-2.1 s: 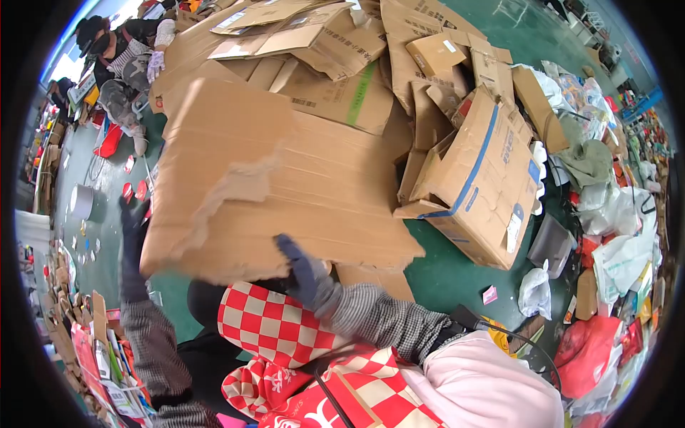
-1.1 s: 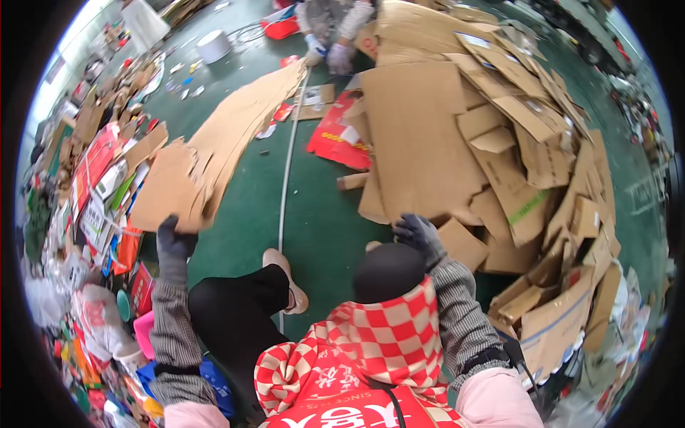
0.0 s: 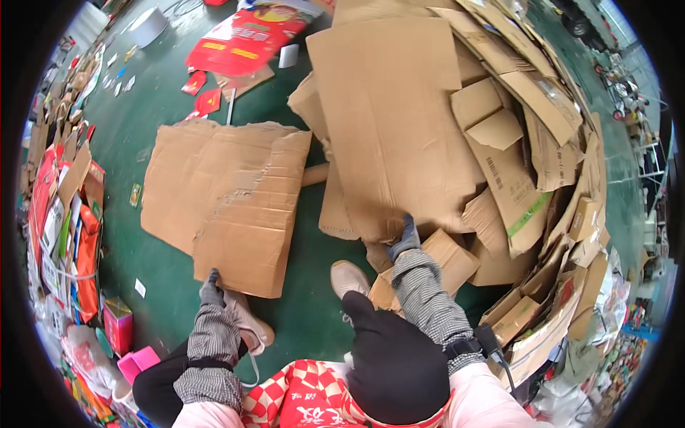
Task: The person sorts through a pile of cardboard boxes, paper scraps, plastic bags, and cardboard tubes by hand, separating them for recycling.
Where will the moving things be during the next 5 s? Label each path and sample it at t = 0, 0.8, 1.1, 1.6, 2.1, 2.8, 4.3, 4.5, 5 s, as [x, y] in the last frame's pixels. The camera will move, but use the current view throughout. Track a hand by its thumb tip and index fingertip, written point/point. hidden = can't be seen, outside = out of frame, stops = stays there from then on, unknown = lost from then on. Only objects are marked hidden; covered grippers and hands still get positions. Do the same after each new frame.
torn cardboard sheet: [227, 203] [261, 304] [236, 262] [238, 246] [240, 259] [237, 252] [225, 287] stops
large plain cardboard sheet: [391, 128] [127, 231] [188, 157] [203, 148] [213, 163] stops
large folded cardboard with yellow tape: [375, 9] [375, 9] [375, 9] [375, 9] [375, 9] outside [79, 218] [125, 222] [161, 188]
left hand: [214, 269]/[214, 269] [257, 296]/[255, 291] [252, 302]/[251, 299] [241, 297]/[245, 292] [244, 296]/[246, 292] [237, 285]/[233, 283] [117, 291]/[107, 280] [112, 278]/[112, 273] [97, 260]/[103, 252]
right hand: [406, 214]/[398, 213] [317, 246]/[310, 218] [272, 180]/[276, 170] [265, 134]/[272, 137] [338, 98]/[338, 103] outside [239, 266]/[260, 230] [304, 260]/[315, 244] [281, 214]/[308, 208]

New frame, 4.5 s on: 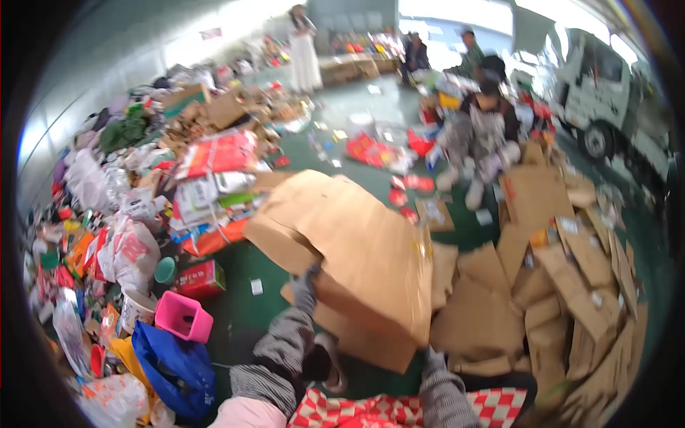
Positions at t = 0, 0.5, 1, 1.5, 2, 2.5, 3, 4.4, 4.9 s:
torn cardboard sheet: [364, 340] [364, 340] [364, 340] [364, 340] [364, 340] [364, 340] [347, 321] [569, 354] [486, 371]
large plain cardboard sheet: [442, 273] [442, 273] [442, 273] [442, 273] [442, 273] [442, 273] [373, 278] [627, 256] [556, 222]
large folded cardboard with yellow tape: [348, 251] [364, 256] [392, 247] [403, 188] [395, 210] [352, 197] [330, 215] [370, 284] [342, 284]
left hand: [310, 266]/[302, 263] [294, 246]/[303, 248] [336, 242]/[343, 242] [329, 199]/[342, 207] [340, 259]/[344, 263] [224, 261]/[230, 258] [173, 299]/[179, 296] [305, 346]/[303, 348] [315, 356]/[315, 358]
right hand: [426, 343]/[433, 340] [415, 319]/[426, 327] [417, 305]/[424, 311] [448, 204]/[458, 200] [477, 157]/[474, 160] [400, 312]/[404, 317] [401, 294]/[397, 297] [648, 307]/[652, 298] [626, 290]/[622, 270]

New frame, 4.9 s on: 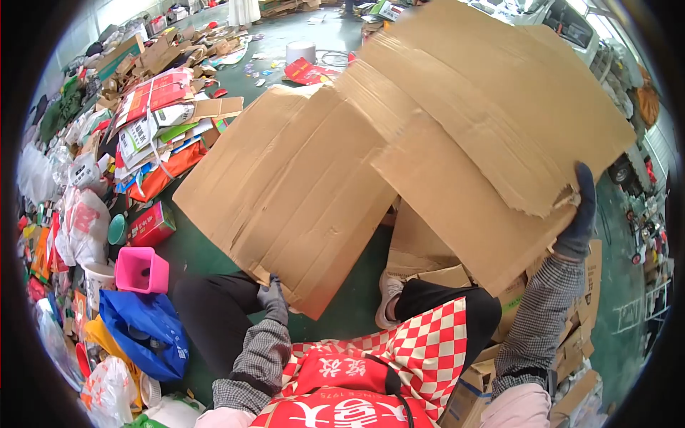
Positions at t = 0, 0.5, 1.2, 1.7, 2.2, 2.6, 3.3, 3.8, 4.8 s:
torn cardboard sheet: [460, 209] [331, 207] [318, 276] [282, 235] stops
large plain cardboard sheet: [503, 107] [346, 109] [317, 210] [316, 218] stops
large folded cardboard with yellow tape: [289, 193] [291, 255] [369, 141] stops
ragged square cardboard sheet: [417, 246] [417, 246] [417, 246] [417, 246] [417, 246] [417, 246] [356, 166] [351, 204] [351, 204]
folded cardboard with hole and small print: [422, 180] [422, 180] [422, 180] [422, 180] [422, 180] [422, 180] [422, 180] [427, 225] [359, 151]
left hand: [272, 274]/[272, 277] [304, 282]/[305, 291] [318, 316]/[318, 310] [340, 257]/[344, 229] unknown
right hand: [585, 180]/[578, 163] [430, 163]/[425, 162] [370, 246]/[380, 246] [369, 239]/[392, 230] [362, 189]/[371, 177] [400, 191]/[406, 176] [410, 156]/[409, 158] [448, 226]/[454, 224] [430, 67]/[424, 69]

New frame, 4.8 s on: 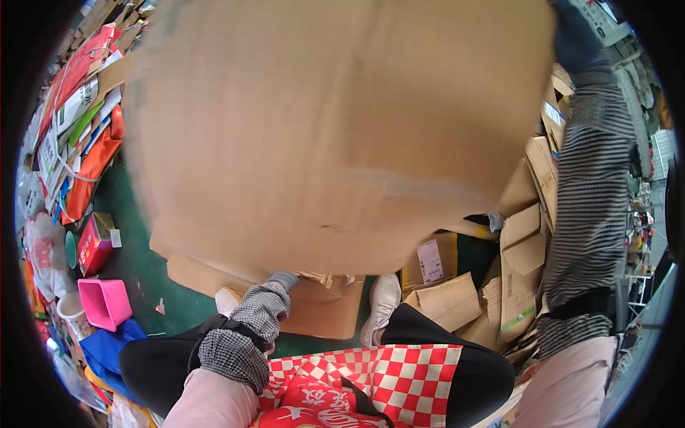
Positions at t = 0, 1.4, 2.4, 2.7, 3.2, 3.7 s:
folded cardboard with hole and small print: [332, 134] [230, 184] stops
long cardboard tube: [471, 228] [446, 227] [570, 251] [442, 292] hidden [368, 272]
right hand: outside [421, 225]/[417, 204] [641, 251]/[640, 219] [574, 280]/[560, 249] unknown

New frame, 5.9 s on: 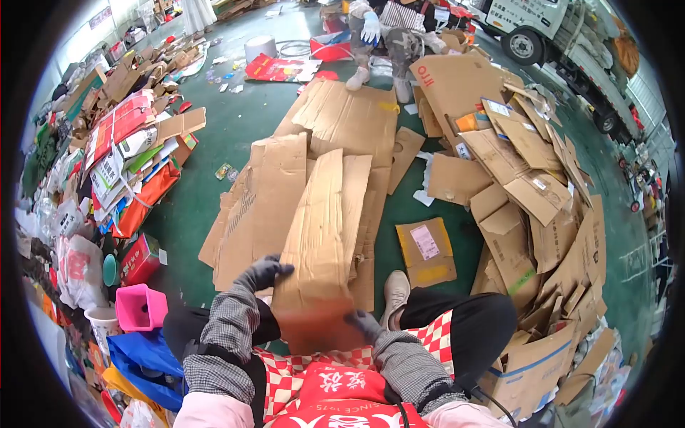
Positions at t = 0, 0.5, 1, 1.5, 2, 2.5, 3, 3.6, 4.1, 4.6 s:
long narrow flattened carton: [323, 241] [310, 173] [326, 179] [326, 179] [326, 179] [326, 179] [326, 179] hidden hidden hidden
cardboard box with blue stripe: [530, 369] [530, 369] [530, 369] [530, 369] [516, 385] [525, 335] [481, 142] [256, 221] [291, 224] [299, 227]
left hand: [287, 277]/[292, 261] [289, 191]/[284, 172] [323, 227]/[326, 213] [321, 216]/[322, 198] [441, 238]/[440, 209] [508, 345]/[512, 297] [387, 212]/[299, 173] [196, 248]/[184, 247] [251, 255]/[224, 245] [248, 257]/[224, 251]
right hand: [345, 317]/[343, 309] [328, 281]/[330, 280] [340, 256]/[349, 249] [526, 338]/[533, 334] [566, 362]/[564, 369] [597, 318]/[600, 316] unknown

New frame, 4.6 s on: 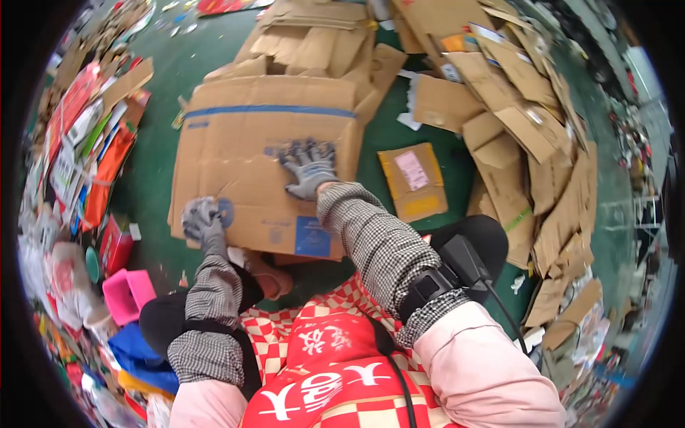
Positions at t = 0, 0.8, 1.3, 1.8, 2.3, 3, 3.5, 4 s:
small flat carton with yellow tape and pink label: [413, 182] [407, 186] [415, 77] [318, 40] stops
flattened box with black Chinese lettering: [551, 179] [551, 179] [551, 179] [551, 179] [551, 179] [573, 192] [567, 207] [581, 173]
left hand: [216, 211]/[190, 211] [307, 193]/[276, 166] [310, 193]/[277, 167] [308, 193]/[277, 169] [307, 202]/[287, 184] [300, 175]/[291, 160] [346, 150]/[335, 136] [308, 181]/[297, 169]
right hand: [288, 183]/[288, 153] [429, 208]/[452, 197] [465, 100]/[471, 84] [429, 129]/[432, 109] [538, 225]/[536, 226] [565, 225]/[564, 221] [555, 250]/[549, 239] [578, 226]/[576, 217]

